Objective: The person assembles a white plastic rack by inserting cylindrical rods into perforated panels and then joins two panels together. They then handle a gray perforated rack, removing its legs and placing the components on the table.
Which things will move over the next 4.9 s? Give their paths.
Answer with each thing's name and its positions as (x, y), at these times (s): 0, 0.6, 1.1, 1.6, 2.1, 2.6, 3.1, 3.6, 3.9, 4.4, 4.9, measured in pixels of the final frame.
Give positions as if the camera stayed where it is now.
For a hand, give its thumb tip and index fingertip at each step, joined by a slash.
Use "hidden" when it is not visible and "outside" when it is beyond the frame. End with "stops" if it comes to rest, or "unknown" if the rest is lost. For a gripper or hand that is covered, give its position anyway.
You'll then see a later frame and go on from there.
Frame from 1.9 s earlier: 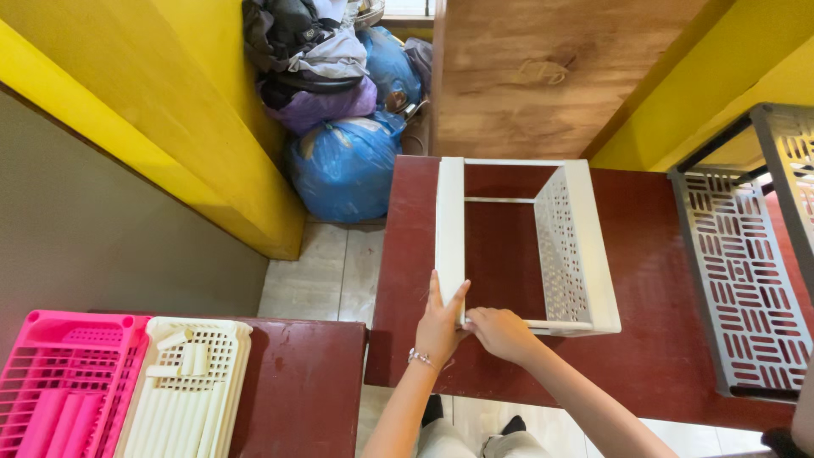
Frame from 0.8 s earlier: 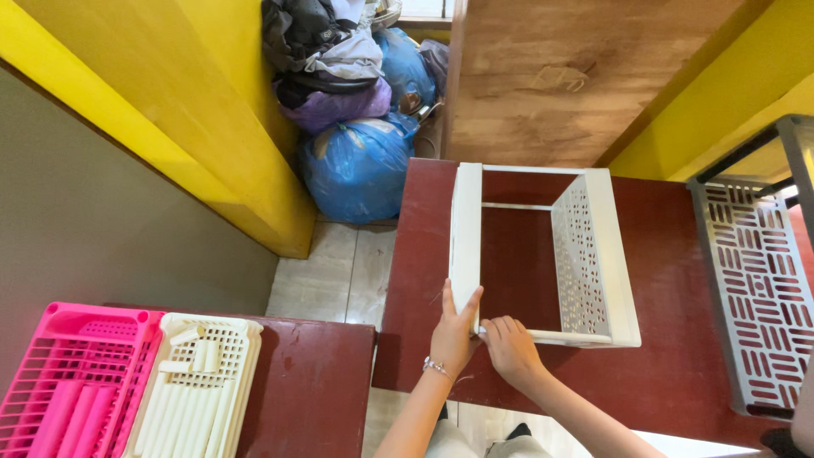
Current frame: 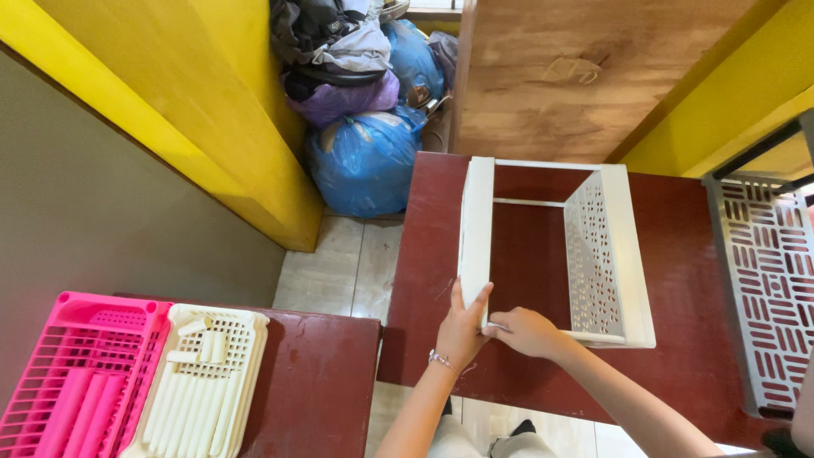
white perforated tray: (607, 256) (607, 256) (607, 256) (616, 251) (607, 251) (614, 253) (620, 253) (629, 243) stops
white plastic rod: (555, 333) (557, 325) (553, 320) (573, 330) (585, 332) (610, 332) (640, 330) (724, 286) (772, 266) (717, 285) (707, 286)
left hand: (491, 330)/(490, 283) (486, 330)/(487, 282) (490, 329)/(489, 278) (500, 332)/(500, 278) (561, 345)/(556, 316) (548, 326)/(540, 329) (561, 335)/(544, 331) (608, 308)/(603, 292) (642, 307)/(630, 294) (547, 320)/(539, 308) (523, 331)/(527, 325)
right hand: (487, 331)/(495, 332) (484, 332)/(496, 331) (502, 331)/(511, 324) (537, 336)/(548, 336) (613, 293)/(660, 274) (612, 293)/(639, 289) (650, 283)/(639, 279) (616, 341)/(619, 309) (641, 337)/(636, 306) (668, 350)/(672, 327) (664, 354)/(668, 330)

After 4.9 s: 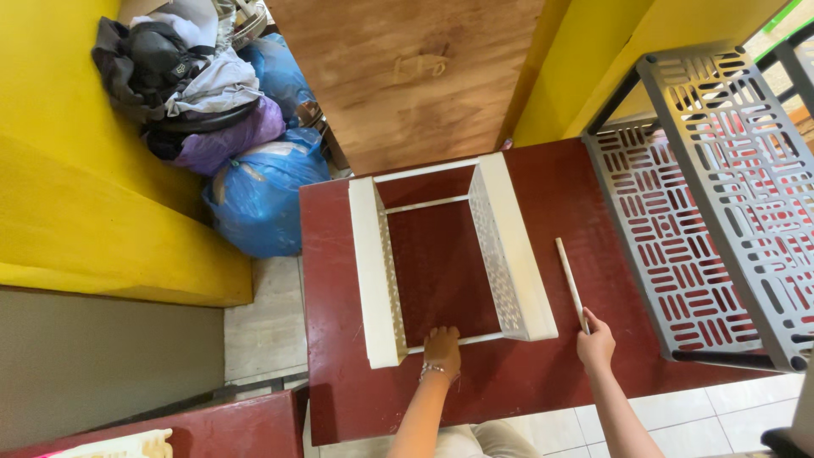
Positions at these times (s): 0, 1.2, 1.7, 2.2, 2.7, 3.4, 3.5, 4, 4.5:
white perforated tray: (376, 271) (369, 276) (356, 305) (347, 291) (352, 276) stops
white perforated tray: (511, 249) (514, 254) (515, 271) (507, 257) (511, 258) (496, 263) (495, 261) (492, 260) (485, 271)
white plastic rod: (574, 289) (557, 390) (557, 390) (557, 390) (557, 390) (557, 390) (557, 390) hidden hidden
white plastic rod: (455, 342) (455, 372) (456, 400) (420, 395) (408, 372) (410, 356) (407, 354) (406, 349) (380, 372)
white plastic rod: (426, 204) (424, 225) (430, 283) (462, 328) (447, 332) (432, 334) stops
white plastic rod: (426, 170) (415, 168) (411, 216) (414, 265) (421, 265) (417, 265) stops
left hand: (454, 343)/(457, 334) (448, 361)/(439, 354) (462, 353)/(441, 356) (456, 329)/(438, 329) (416, 325)/(392, 295) (400, 324)/(393, 302) (401, 325)/(392, 301) (405, 329)/(395, 299) (399, 326)/(390, 294)
right hand: (585, 330)/(585, 305) (561, 309)/(550, 298) (551, 286)/(573, 251) (549, 269)/(557, 240) (559, 256)/(570, 228) (404, 321)/(415, 313) (405, 323)/(411, 315) (405, 330)/(416, 323) (400, 328)/(404, 309)

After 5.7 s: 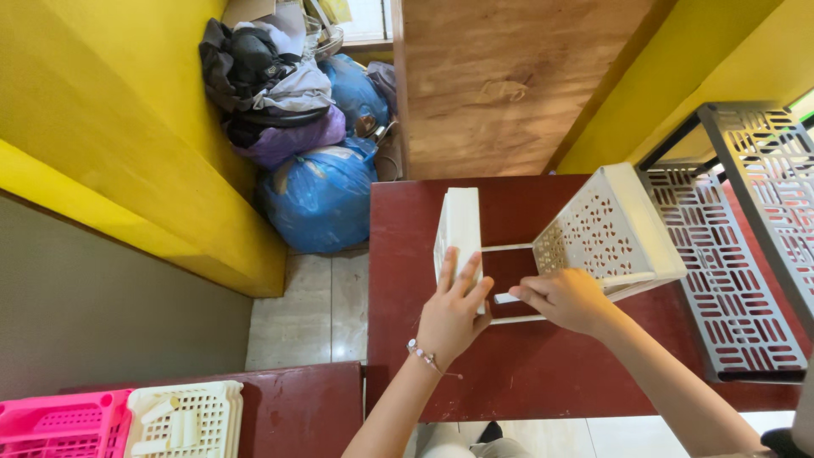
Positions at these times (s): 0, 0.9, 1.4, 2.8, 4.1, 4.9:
white perforated tray: (608, 235) (602, 244) (592, 245) (582, 246) stops
white plastic rod: (572, 288) (567, 300) (555, 296) (566, 302) (551, 307) (637, 304)
white plastic rod: (519, 319) (492, 325) (470, 324) stops
white plastic rod: (506, 247) (501, 252) (494, 251) stops
left hand: (481, 304)/(489, 282) (591, 315)/(583, 280) (572, 291)/(562, 291) (531, 312)/(505, 314) (564, 301)/(543, 303) (644, 315)/(639, 306)
right hand: (514, 293)/(531, 298) (641, 236)/(671, 206) (623, 238)/(628, 246) (613, 231)/(616, 238) (622, 229)/(625, 236) (634, 340)/(630, 320)

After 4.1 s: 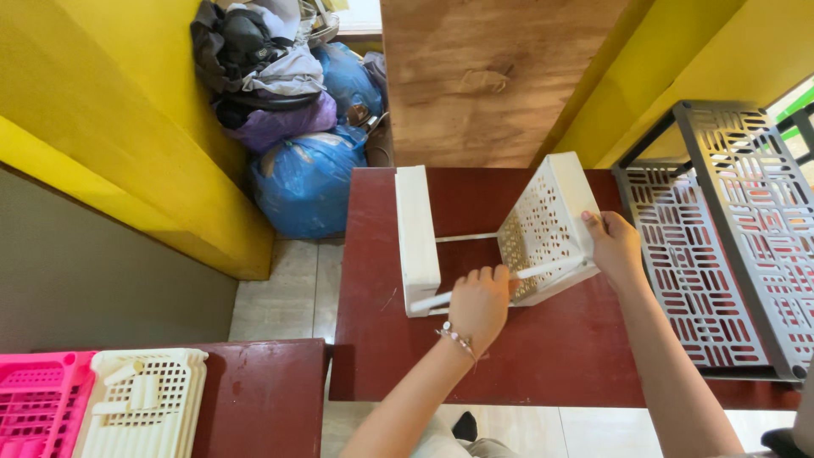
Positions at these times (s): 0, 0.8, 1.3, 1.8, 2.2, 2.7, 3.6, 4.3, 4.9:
white perforated tray: (417, 239) (417, 239) (417, 239) (417, 239) (417, 239) (417, 239) (406, 246) (418, 236) (429, 252)
white plastic rod: (499, 281) (588, 280) (614, 304) (587, 331) (649, 322) (624, 311) (639, 308) (645, 320) (645, 320)
white plastic rod: (443, 310) (443, 310) (443, 310) (443, 310) (443, 310) (452, 317) (450, 321) (476, 332) (489, 334)
white plastic rod: (466, 237) (466, 237) (466, 237) (466, 237) (466, 237) (466, 237) (456, 234) (464, 254) (475, 306)
left hand: (518, 280)/(499, 281) (594, 295)/(590, 287) (575, 332)/(575, 315) (508, 331)/(505, 322) (494, 329)/(491, 315) (490, 320)/(489, 301) (486, 324)/(485, 306) (476, 334)/(485, 323) (501, 336)/(499, 331)
right hand: (586, 214)/(591, 223) (589, 322)/(587, 304) (610, 345)/(610, 333) (594, 371)/(595, 353) (652, 369)/(655, 345) (627, 360)/(617, 333) (613, 345)/(641, 328) (537, 328)/(548, 303) (548, 328)/(567, 295)

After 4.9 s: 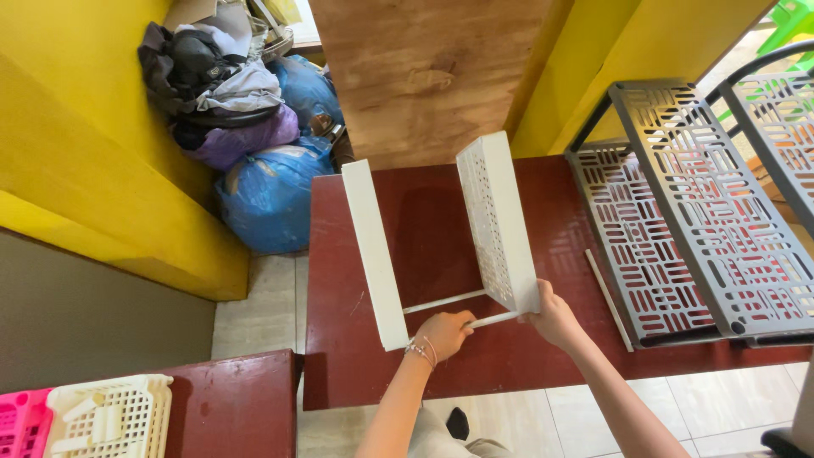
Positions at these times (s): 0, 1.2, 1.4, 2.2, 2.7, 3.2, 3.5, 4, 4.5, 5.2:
white perforated tray: (497, 225) (490, 235) (492, 241) (485, 237) (485, 237) (485, 237) (485, 237) (485, 237) (485, 237) (504, 231)
white plastic rod: (466, 327) (463, 321) (463, 321) (467, 324) (471, 320) (469, 324) (466, 325) (473, 322) (471, 325) (484, 315)
white plastic rod: (444, 302) (473, 324) (478, 328) hidden hidden hidden (471, 326) (471, 326) (443, 324) (405, 322)
left hand: (472, 328)/(471, 324) (466, 325)/(466, 320) (465, 326)/(464, 321) (403, 285)/(393, 255) (404, 284)/(394, 254) (403, 284)/(396, 255) (402, 286)/(395, 256) (401, 287)/(392, 258) (397, 288)/(388, 261) (378, 283)/(373, 255)
right hand: (519, 316)/(535, 282) (519, 313)/(531, 282) (521, 314)/(531, 282) (419, 342)/(419, 334) (406, 339)/(419, 334) (414, 337)/(418, 334) (409, 336)/(410, 333) (410, 337)/(422, 334) (412, 341)/(419, 340) (430, 325)/(427, 317)

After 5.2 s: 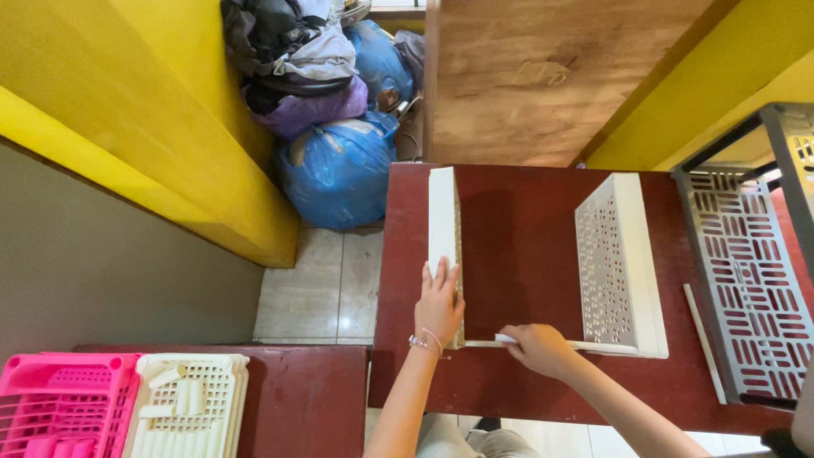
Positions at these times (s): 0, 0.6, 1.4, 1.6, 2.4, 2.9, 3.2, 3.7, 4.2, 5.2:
white perforated tray: (445, 254) (467, 270) (456, 285) (472, 292) (497, 296) stops
white perforated tray: (618, 266) (599, 260) (598, 264) (592, 265) (602, 248) (597, 251) (594, 245) (580, 253) (577, 257) (572, 255)
white plastic rod: (566, 343) (544, 350) (542, 333) (527, 339) (549, 330) (584, 335) (537, 335) (525, 346) (520, 350) (507, 346)
white plastic rod: (490, 343) (546, 358) (567, 364) (582, 364) (617, 364) stops
left hand: (458, 295)/(456, 265) (462, 307)/(456, 274) (428, 322)/(421, 288) (442, 328)/(435, 295) (483, 287)/(491, 281) (577, 330)/(570, 308) (612, 343)/(613, 331) (589, 341)/(589, 337) (580, 345)/(581, 341) (571, 345)/(570, 341)
right hand: (507, 345)/(502, 336) (597, 328)/(630, 293) (630, 308)/(620, 305) (602, 315)/(600, 308) (620, 307)/(617, 301) (615, 310)/(619, 302) (601, 308)/(595, 300) (602, 308)/(591, 305) (588, 296)/(593, 305) (582, 299)/(586, 306)

